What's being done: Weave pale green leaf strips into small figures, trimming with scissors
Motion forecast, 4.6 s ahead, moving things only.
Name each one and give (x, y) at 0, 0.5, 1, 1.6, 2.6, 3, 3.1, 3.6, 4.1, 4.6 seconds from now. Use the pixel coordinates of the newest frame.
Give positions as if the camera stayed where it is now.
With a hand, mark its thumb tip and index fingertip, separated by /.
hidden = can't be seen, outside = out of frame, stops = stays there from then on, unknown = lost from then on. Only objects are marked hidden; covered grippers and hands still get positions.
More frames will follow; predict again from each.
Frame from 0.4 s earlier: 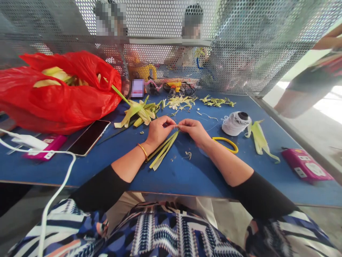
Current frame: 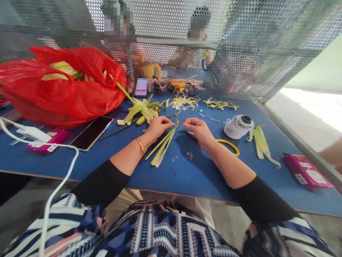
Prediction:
bundle of pale green leaf strips: (166, 140) (166, 140) (167, 143) (170, 137) (162, 123) (160, 123) (161, 122) (161, 117) stops
red and yellow handled scissors: (224, 146) (224, 146) (224, 146) (224, 146) (214, 145) (213, 146) (214, 147) (206, 149) (185, 147) (186, 142)
left hand: (175, 125)/(170, 126) (175, 122)/(173, 124) (174, 122)/(170, 123) (187, 129)/(181, 131) (177, 121)/(172, 123) (178, 120)/(172, 122) (177, 119)/(172, 122) (172, 117)/(170, 120) (167, 118)/(166, 123) (171, 119)/(169, 123)
right hand: (182, 125)/(185, 126) (179, 126)/(181, 128) (177, 129)/(180, 131) (184, 121)/(185, 124) (221, 151)/(214, 146) (223, 154)/(214, 140) (222, 155)/(213, 140) (209, 146)/(194, 143) (190, 130)/(173, 146) (185, 122)/(175, 138)

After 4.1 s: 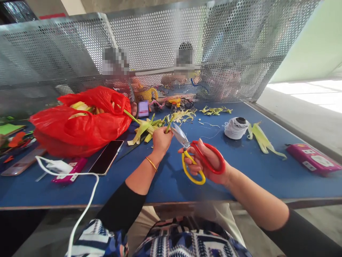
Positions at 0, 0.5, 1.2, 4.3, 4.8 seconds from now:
bundle of pale green leaf strips: (167, 132) (167, 133) (171, 143) (187, 137) (185, 147)
left hand: (171, 132)/(172, 136) (175, 132)/(174, 135) (182, 128)/(178, 134) (173, 114)/(172, 111) (189, 137)/(186, 132)
right hand: (194, 138)/(183, 155) (189, 132)/(183, 148) (173, 133)/(181, 139) (191, 118)/(191, 126) (184, 123)/(186, 131)

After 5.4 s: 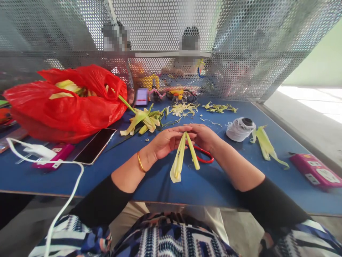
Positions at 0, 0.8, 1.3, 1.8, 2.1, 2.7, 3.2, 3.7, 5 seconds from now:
bundle of pale green leaf strips: (183, 145) (181, 120) (169, 127) (170, 128) (169, 125) (183, 129) (185, 128) (175, 128) (183, 134)
left hand: (186, 136)/(192, 130) (189, 136)/(189, 139) (172, 125)/(176, 126) (170, 122)/(174, 124) (169, 120)/(173, 122) (188, 133)/(184, 139) (186, 137)/(188, 136) (178, 135)/(177, 131) (189, 139)/(190, 137)
right hand: (182, 126)/(186, 130) (182, 125)/(186, 129) (176, 140)/(174, 144) (175, 137)/(174, 139) (178, 133)/(177, 136) (181, 128)/(183, 122) (185, 125)/(185, 129) (174, 144)/(175, 148) (183, 127)/(188, 130)

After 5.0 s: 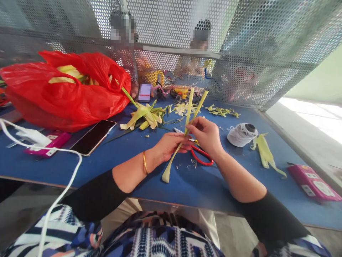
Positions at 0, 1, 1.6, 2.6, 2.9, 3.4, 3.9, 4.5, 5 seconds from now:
bundle of pale green leaf strips: (185, 133) (184, 135) (181, 136) (179, 133) (175, 129) (176, 128) (176, 126) (177, 129) (170, 118)
left hand: (191, 139)/(192, 138) (189, 146)/(188, 144) (187, 132)/(189, 135) (183, 130)/(186, 133) (179, 126)/(182, 129) (179, 127)/(181, 130) (179, 125)/(182, 126) (181, 130)/(185, 129) (171, 120)/(177, 118)
right hand: (187, 126)/(191, 130) (178, 136)/(175, 137) (195, 128)/(190, 133) (191, 123)/(189, 124) (183, 138)/(186, 145) (190, 130)/(187, 136) (192, 123)/(188, 120) (186, 129)/(187, 132) (190, 124)/(188, 125)

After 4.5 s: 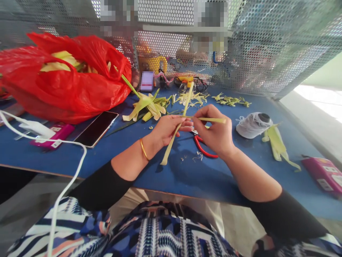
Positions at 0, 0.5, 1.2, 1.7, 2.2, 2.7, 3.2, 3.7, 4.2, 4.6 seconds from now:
bundle of pale green leaf strips: (183, 119) (175, 108) (174, 110) (184, 115) (177, 113) (181, 116) (180, 115) (182, 115) (187, 119) (187, 121)
left hand: (187, 121)/(191, 120) (176, 110)/(183, 108) (175, 112)/(181, 110) (185, 115)/(189, 113) (178, 111)/(182, 111) (183, 109)/(185, 116) (181, 110)/(186, 116) (183, 111)/(188, 117) (189, 119)/(193, 123) (188, 119)/(193, 124)
right hand: (193, 119)/(194, 123) (197, 114)/(195, 115) (195, 118)/(196, 121) (190, 125)/(189, 128) (176, 138)/(171, 136) (184, 136)/(177, 131) (181, 136)/(177, 135) (214, 134)/(206, 134) (191, 121)/(188, 123) (191, 121)/(189, 124)

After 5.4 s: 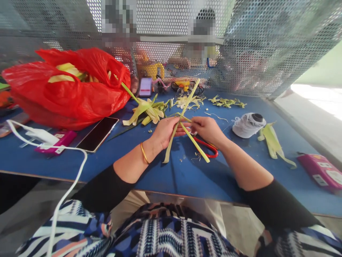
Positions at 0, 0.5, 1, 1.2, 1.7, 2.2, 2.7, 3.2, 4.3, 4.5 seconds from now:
bundle of pale green leaf strips: (179, 121) (176, 120) (178, 118) (179, 119) (179, 120) (185, 123) (185, 125) (184, 123) (191, 120) (194, 123)
left hand: (181, 119)/(187, 120) (175, 117)/(182, 117) (175, 118)/(184, 116) (179, 119)/(187, 117) (180, 116)/(187, 119) (186, 121)/(190, 126) (190, 126)/(192, 128) unknown
right hand: (191, 125)/(190, 130) (185, 135)/(189, 140) (192, 127)/(190, 130) (187, 130)/(184, 132) (192, 127)/(190, 131) (188, 127)/(188, 130) (188, 123)/(186, 126) (187, 125)/(184, 130) (197, 117)/(190, 120) (196, 116)/(191, 120)

